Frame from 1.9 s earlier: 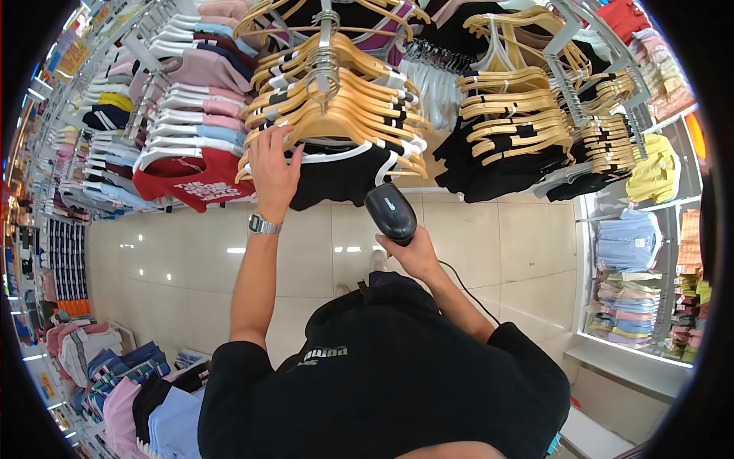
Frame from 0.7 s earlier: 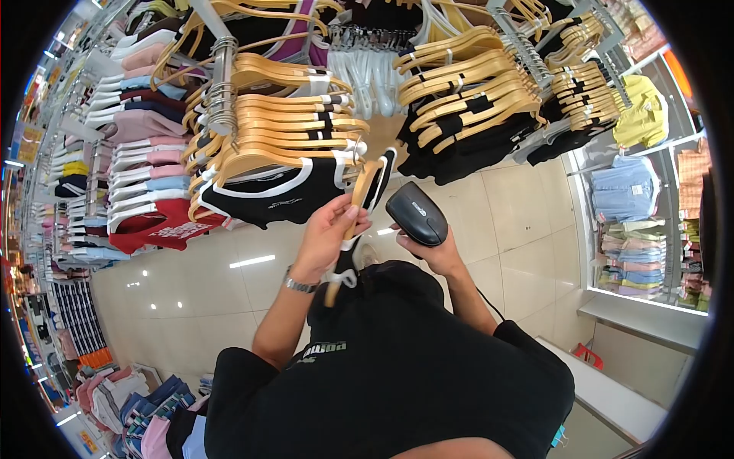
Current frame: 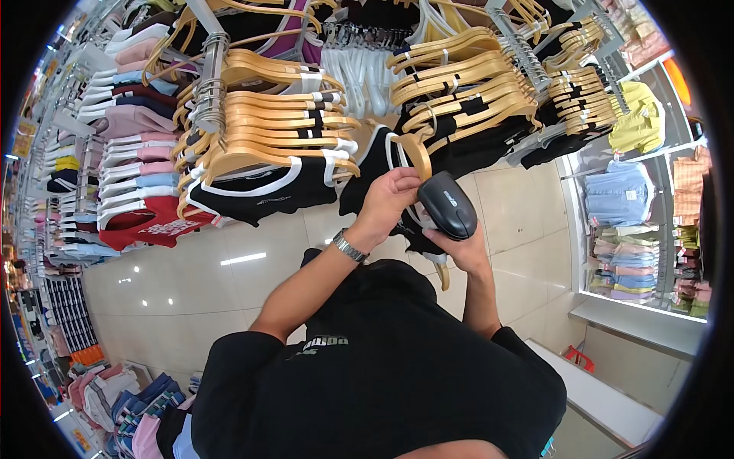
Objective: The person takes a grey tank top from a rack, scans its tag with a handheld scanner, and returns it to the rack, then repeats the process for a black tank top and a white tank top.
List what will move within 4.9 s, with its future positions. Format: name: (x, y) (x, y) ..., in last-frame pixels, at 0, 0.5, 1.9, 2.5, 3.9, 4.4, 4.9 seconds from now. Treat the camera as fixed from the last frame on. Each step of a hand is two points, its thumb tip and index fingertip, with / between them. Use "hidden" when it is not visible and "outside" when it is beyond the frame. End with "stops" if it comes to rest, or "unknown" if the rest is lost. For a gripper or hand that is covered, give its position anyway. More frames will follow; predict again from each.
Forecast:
black handheld barcode scanner: (447, 205) (477, 165) (309, 42) (298, 49) (327, 40) (293, 70) (309, 39)
black white-trimmed tank top on wooden hanger: (392, 184) (415, 163) (275, 68) (260, 78) (278, 85) (259, 97) hidden
left hand: (421, 187)/(422, 173) (322, 106)/(303, 90) (304, 166)/(307, 136) (205, 103)/(212, 97) (213, 117)/(221, 115) (210, 112)/(218, 107) (211, 108)/(216, 90)
right hand: (426, 233)/(432, 213) (448, 191)/(457, 173) (314, 66)/(308, 50) (296, 75)/(296, 59) (332, 66)/(321, 43) (300, 90)/(295, 80) (298, 69)/(296, 50)

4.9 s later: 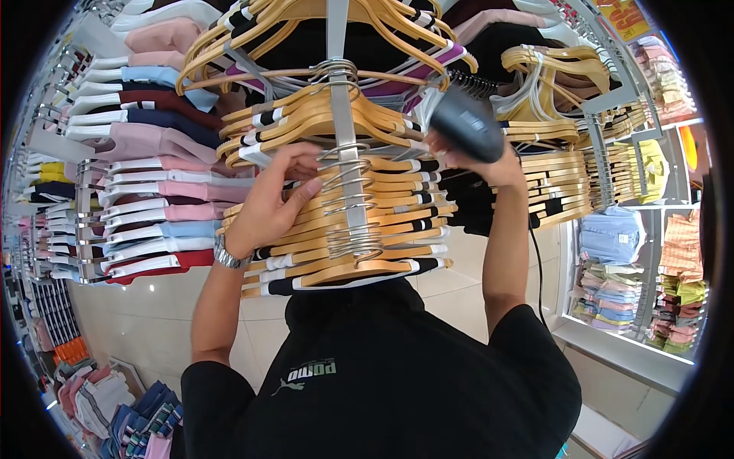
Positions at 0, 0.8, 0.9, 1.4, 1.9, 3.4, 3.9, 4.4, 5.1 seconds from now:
black handheld barcode scanner: (466, 124) (389, 123) (392, 121) (454, 116) (494, 151) (537, 269) (550, 303) (555, 321) (474, 297)
white tank top on wooden hanger: hidden (323, 137) (325, 135) (394, 149) (420, 167) (475, 240) (490, 274) (501, 310) (395, 347)
left hand: (320, 183)/(321, 149) (337, 197)/(338, 162) (338, 197)/(339, 163) (335, 195)/(340, 159) (330, 192)/(336, 159) (312, 182)/(325, 151) (303, 173)/(311, 149) (335, 292)/(328, 284) (354, 342)/(337, 341)
right hand: (446, 160)/(441, 127) (396, 140)/(398, 112) (400, 141)/(405, 112) (442, 149)/(457, 111) (472, 168)/(491, 150) (509, 264)/(522, 263) (527, 300)/(539, 298) (533, 324)/(543, 321) (457, 321)/(471, 299)

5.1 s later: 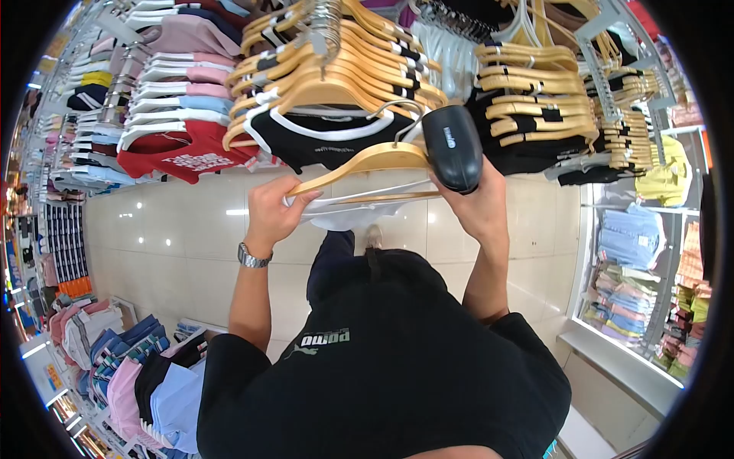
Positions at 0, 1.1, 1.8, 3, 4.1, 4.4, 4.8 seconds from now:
black handheld barcode scanner: (452, 148) (426, 107) (495, 153) (424, 211) (443, 252) (462, 252) (422, 260)
white tank top on wooden hanger: (361, 201) (337, 163) (346, 149) (353, 193) (342, 236) (341, 236) (334, 241)
left hand: (318, 190)/(302, 190) (275, 144)/(265, 140) (295, 174)/(289, 158) (332, 226)/(329, 214) (282, 261)/(286, 252) (261, 256)/(266, 246) (282, 265)/(290, 257)
right hand: (433, 177)/(450, 153) (420, 137)/(432, 112) (468, 154)/(475, 150) (405, 222)/(405, 200) (413, 263)/(431, 239) (431, 259)/(448, 243) (395, 274)/(406, 253)

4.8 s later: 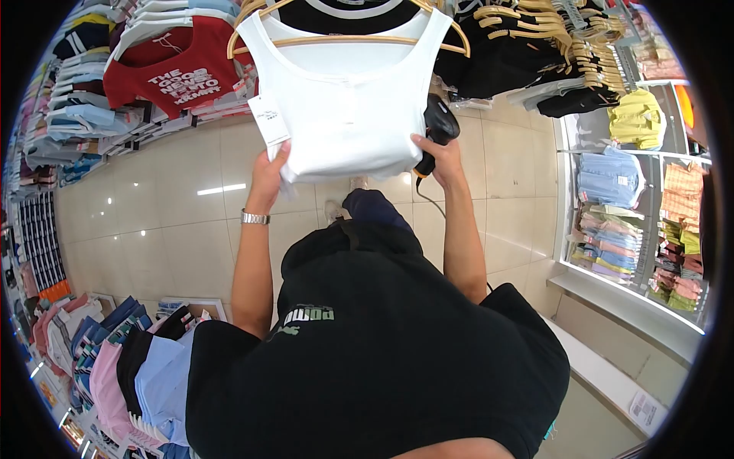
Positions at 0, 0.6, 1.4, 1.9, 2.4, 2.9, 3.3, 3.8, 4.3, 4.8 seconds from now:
black handheld barcode scanner: (439, 123) (424, 138) (430, 146) (444, 139) (475, 127) (445, 132) (444, 132) (457, 129) (436, 113) (429, 93)
white tank top on wooden hanger: (346, 109) (347, 112) (350, 119) (349, 116) (350, 110) (352, 109) (353, 106) (357, 99) (358, 74) (377, 48)
left hand: (287, 143)/(294, 142) (306, 169)/(314, 164) (298, 174)/(302, 169) (269, 163)/(281, 172) (235, 155)/(243, 158) (282, 155)/(283, 154) (295, 167)/(293, 165) (282, 166)/(280, 172) (313, 150)/(303, 138) outside
right hand: (414, 138)/(421, 121) (404, 151)/(407, 128) (406, 167)/(410, 142) (421, 155)/(428, 144) (453, 139)/(462, 130) (423, 149)/(430, 136) (420, 152)/(429, 143) (433, 139)/(441, 138) (417, 131)/(425, 128) (415, 110)/(422, 103)

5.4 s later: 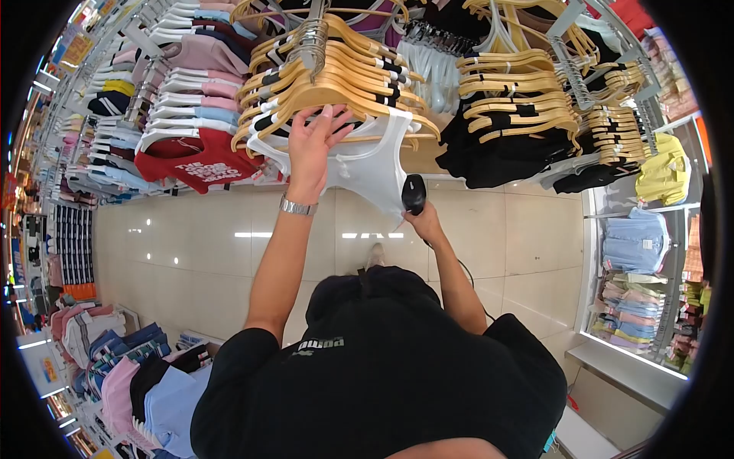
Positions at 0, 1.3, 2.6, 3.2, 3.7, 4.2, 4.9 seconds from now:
black handheld barcode scanner: (414, 194) (384, 216) (435, 161) (437, 153) (432, 158) (410, 186) (377, 188)
white tank top on wooden hanger: (356, 163) (246, 244) (327, 196) (331, 173) (333, 168) (330, 164) (328, 171)
left hand: (328, 109)/(326, 107) (232, 254)/(222, 242) (289, 116)/(291, 120) (305, 97)/(306, 102) (294, 112)/(278, 108) (268, 175)/(260, 171) (308, 188)/(301, 181)
right hand: (403, 214)/(409, 203) (392, 234)/(388, 219) (420, 199)/(418, 159) (424, 185)/(421, 157) (419, 177)/(421, 158) (402, 210)/(405, 188) (381, 212)/(376, 188)

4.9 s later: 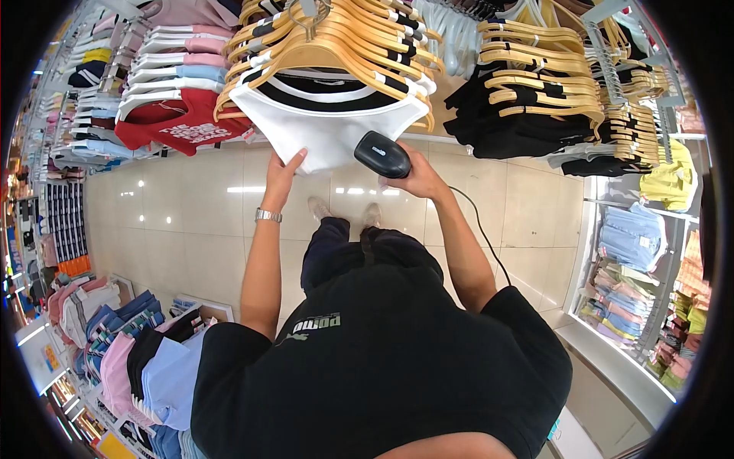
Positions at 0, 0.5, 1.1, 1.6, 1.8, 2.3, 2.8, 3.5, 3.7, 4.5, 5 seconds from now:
black handheld barcode scanner: (382, 155) (394, 181) (441, 238) (401, 276) (396, 265) (421, 255) (437, 238) (421, 235) (413, 244) (395, 259) (425, 249)
white tank top on wooden hanger: (327, 133) (329, 158) (331, 199) (323, 216) (321, 217) (320, 216) (326, 210) (328, 201) (332, 203) (327, 210) (322, 214)
left hand: (304, 151)/(296, 143) (310, 188)/(308, 174) (288, 222)/(297, 210) (279, 241)/(290, 229) (264, 235)/(283, 226) (242, 233)/(257, 219) (235, 213)/(249, 206) (254, 219)/(266, 214) (272, 232)/(287, 229) (281, 259)/(285, 250) (247, 247)/(253, 244)
right hand: (385, 182)/(381, 155) (389, 216)/(382, 183) (420, 268)/(425, 213) (382, 301)/(382, 263) (375, 291)/(382, 260) (399, 278)/(411, 258) (413, 263)/(423, 245) (405, 259)/(411, 239) (395, 269)/(398, 236) (382, 288)/(382, 256) (407, 271)/(415, 254)

